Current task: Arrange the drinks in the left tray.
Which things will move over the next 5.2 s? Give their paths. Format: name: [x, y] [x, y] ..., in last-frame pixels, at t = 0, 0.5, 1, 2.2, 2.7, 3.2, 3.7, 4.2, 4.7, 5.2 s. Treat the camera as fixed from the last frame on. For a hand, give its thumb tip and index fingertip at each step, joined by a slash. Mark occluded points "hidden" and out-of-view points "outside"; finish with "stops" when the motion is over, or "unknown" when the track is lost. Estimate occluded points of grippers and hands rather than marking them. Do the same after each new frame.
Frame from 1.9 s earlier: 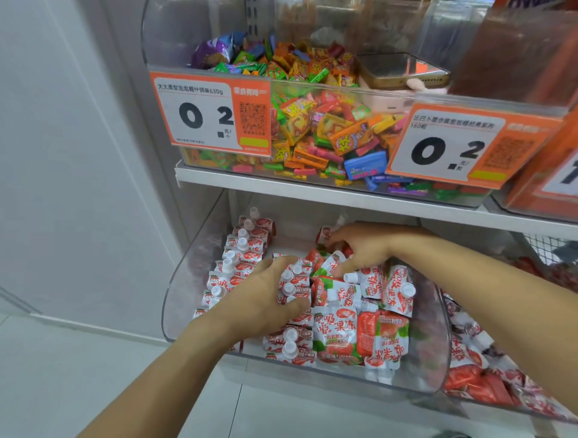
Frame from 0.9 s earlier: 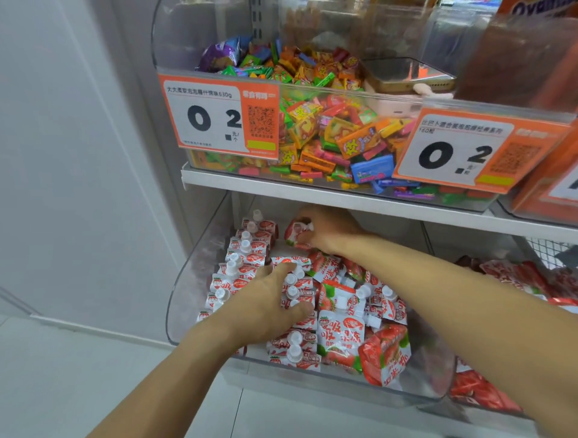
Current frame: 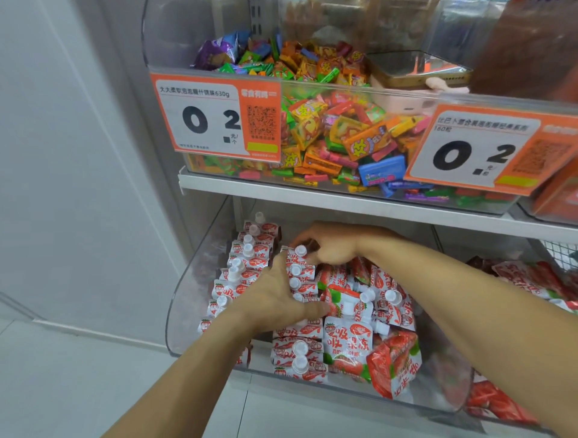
red and white jelly pouch: [298, 256] [305, 275] [305, 275] [305, 275] [305, 275] [305, 275] hidden hidden hidden hidden
red and white jelly pouch: hidden [301, 247] [300, 257] [307, 265] [307, 265] [307, 265] [307, 265] hidden hidden hidden
red and white jelly pouch: hidden [337, 247] [328, 256] [304, 224] [297, 242] [303, 249] [309, 248] stops
red and white jelly pouch: hidden hidden hidden hidden hidden [343, 253] [338, 245] [305, 221] [306, 232] [311, 236]
left hand: [331, 306]/[296, 249] [325, 292]/[294, 235] [321, 283]/[298, 232] [322, 285]/[311, 245] [320, 301]/[292, 274] [333, 306]/[295, 252] [333, 274]/[295, 234] [330, 266]/[300, 237] [323, 263]/[306, 244] [332, 265]/[299, 228]
right hand: [305, 261]/[291, 249] [340, 276]/[322, 243] [329, 276]/[312, 254] [295, 235]/[305, 214] [292, 242]/[305, 248] [314, 241]/[302, 229] [356, 238]/[341, 229] [310, 218]/[307, 203] [321, 232]/[308, 227] [338, 255]/[321, 253]

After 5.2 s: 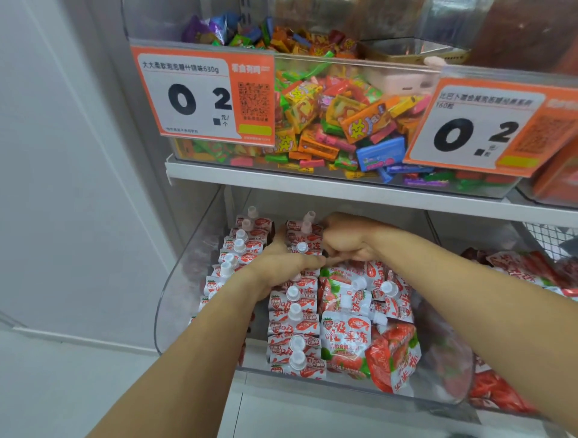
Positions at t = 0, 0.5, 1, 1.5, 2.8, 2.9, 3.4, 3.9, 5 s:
red and white jelly pouch: [345, 341] [345, 341] [360, 329] [358, 298] [355, 324] [350, 323] [329, 297] [329, 300] [253, 294]
red and white jelly pouch: [345, 297] [345, 297] [349, 290] [353, 282] [357, 283] [351, 281] [321, 261] [326, 261] [242, 262]
red and white jelly pouch: [393, 356] [393, 356] [393, 356] [393, 356] [393, 356] [384, 358] [410, 296] [378, 296] [293, 309]
left hand: [329, 259]/[293, 223] [335, 268]/[316, 230] [374, 358]/[372, 293] [360, 287]/[346, 283] [371, 310]/[352, 287] [369, 311]/[346, 287] [342, 283]/[315, 266] [351, 281]/[321, 268] [284, 286]/[258, 267]
right hand: [333, 249]/[316, 248] [346, 278]/[337, 254] [417, 334]/[391, 311] [400, 274]/[402, 266] [388, 337]/[374, 313] [402, 386]/[381, 331] [410, 310]/[414, 277] [386, 308]/[383, 270] [387, 383]/[326, 271]

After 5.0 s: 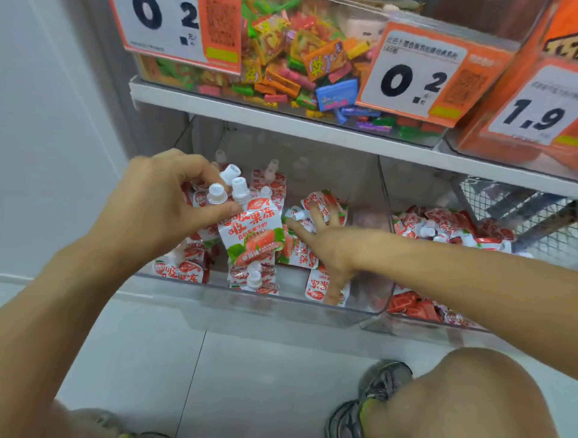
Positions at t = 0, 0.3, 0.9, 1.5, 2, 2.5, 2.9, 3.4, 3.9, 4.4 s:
red and white jelly pouch: [217, 217] [218, 220] [210, 213] [248, 208] [322, 230] [324, 245] [324, 247] [338, 282] stops
red and white jelly pouch: [208, 190] [207, 195] [198, 193] [239, 186] [322, 211] [323, 223] [324, 227] [325, 260] [330, 263] [341, 264]
red and white jelly pouch: [252, 231] [251, 234] [244, 231] [283, 222] [341, 253] [342, 285] [340, 296] [340, 304] stops
red and white jelly pouch: hidden hidden hidden hidden hidden hidden [343, 211] [343, 211] [340, 225] [340, 231]
left hand: [245, 209]/[223, 194] [245, 210]/[229, 197] [238, 210]/[224, 194] [273, 204]/[258, 186] [338, 237]/[325, 217] [330, 244]/[315, 217] [335, 239]/[327, 213] [335, 284]/[333, 245] [331, 278]/[328, 252] [342, 265]/[342, 250]
right hand: [331, 306]/[289, 217] [335, 276]/[290, 218] [321, 199]/[327, 201] [307, 201]/[294, 166] [337, 256]/[329, 196] [332, 275]/[332, 230] [349, 296]/[334, 198] [339, 271]/[325, 243] [349, 228]/[338, 205] [328, 226]/[351, 215]

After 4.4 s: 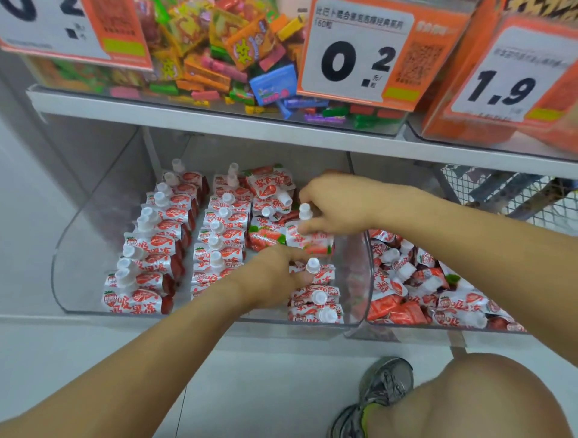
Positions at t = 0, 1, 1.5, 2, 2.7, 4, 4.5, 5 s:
red and white jelly pouch: [309, 237] [309, 255] stops
red and white jelly pouch: [270, 182] [261, 183] [303, 213] [309, 238] [305, 243] stops
red and white jelly pouch: hidden [303, 219] [303, 219] [303, 219] [302, 218] [297, 217] [274, 218] [167, 222]
red and white jelly pouch: [274, 211] [274, 211] [274, 211] [274, 211] [274, 211] [274, 211] [277, 219] [280, 225]
left hand: [315, 273]/[316, 255] [310, 265]/[302, 233] [310, 266]/[301, 234] [313, 260]/[309, 219] [311, 265]/[311, 221] [317, 267]/[308, 225] [295, 234]/[276, 188] [191, 219]/[170, 225]
right hand: [298, 230]/[322, 217] [266, 203]/[256, 165] [301, 209]/[301, 195] [323, 213]/[309, 208] [296, 230]/[298, 194] [295, 231]/[317, 216] [290, 214]/[269, 198] [261, 236]/[270, 188]

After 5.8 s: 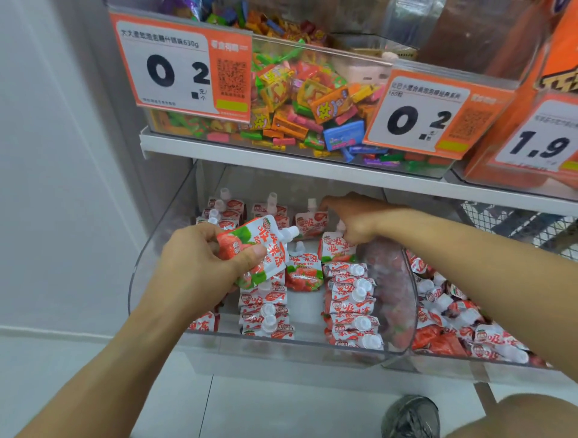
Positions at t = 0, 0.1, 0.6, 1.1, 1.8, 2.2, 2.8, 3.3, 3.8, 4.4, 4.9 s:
red and white jelly pouch: [254, 250] [256, 252] [266, 253] [291, 240] [340, 229] [345, 243] stops
red and white jelly pouch: [336, 246] [335, 245] [342, 250] [346, 256] stops
red and white jelly pouch: [311, 222] [311, 222] [311, 222] [311, 222] [311, 222] [311, 222] [309, 221] [332, 229] [339, 233] stops
red and white jelly pouch: [303, 271] [303, 271] [303, 271] [303, 271] [303, 271] [303, 271] [303, 271] [303, 271] [303, 271] [308, 245] [341, 210]
left hand: [266, 247]/[244, 247] [268, 248]/[246, 248] [279, 250]/[255, 251] [300, 246]/[279, 239] [375, 313]/[347, 274] [377, 312]/[347, 274] [376, 311]/[345, 275] [375, 310]/[347, 276] [378, 308]/[350, 274] [371, 314]/[347, 288] [373, 315]/[348, 290]
right hand: [345, 235]/[320, 206] [337, 243]/[320, 203] [346, 248]/[339, 240] [346, 237]/[318, 219] [349, 231]/[349, 224] [356, 235]/[351, 237] [322, 209]/[321, 208] [336, 229]/[332, 219] [316, 221]/[331, 221] [311, 256]/[315, 231] [342, 214]/[339, 201]

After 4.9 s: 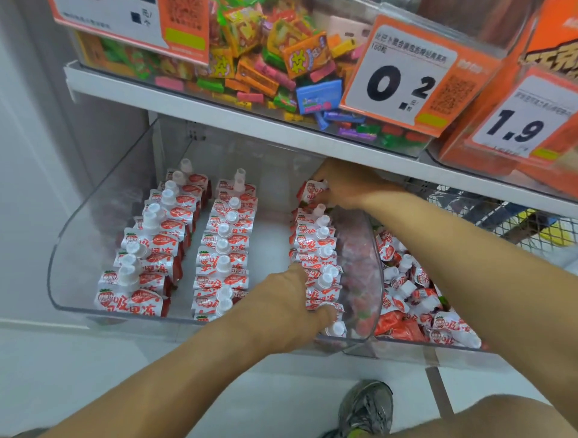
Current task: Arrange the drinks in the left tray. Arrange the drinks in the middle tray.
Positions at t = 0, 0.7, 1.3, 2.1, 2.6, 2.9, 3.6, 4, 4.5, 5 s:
red and white jelly pouch: [312, 193] [310, 197] [309, 197] [307, 206] [306, 209] [313, 208] stops
red and white jelly pouch: hidden hidden hidden hidden hidden hidden [389, 298] [389, 298] [409, 297] [425, 305]
left hand: [338, 300]/[314, 275] [334, 263]/[306, 245] [337, 264]/[304, 248] [340, 265]/[303, 248] [339, 272]/[304, 250] [336, 224]/[290, 210] [344, 242]/[324, 218] [335, 209]/[320, 205] [416, 324]/[400, 285] [413, 310]/[424, 292]
right hand: [313, 198]/[311, 184] [305, 197]/[308, 183] [319, 204]/[312, 195] [321, 207]/[301, 187] [315, 206]/[294, 198] [330, 207]/[317, 188] [339, 212]/[332, 186] [388, 235]/[385, 221] [422, 339]/[413, 305] [449, 319]/[436, 306]

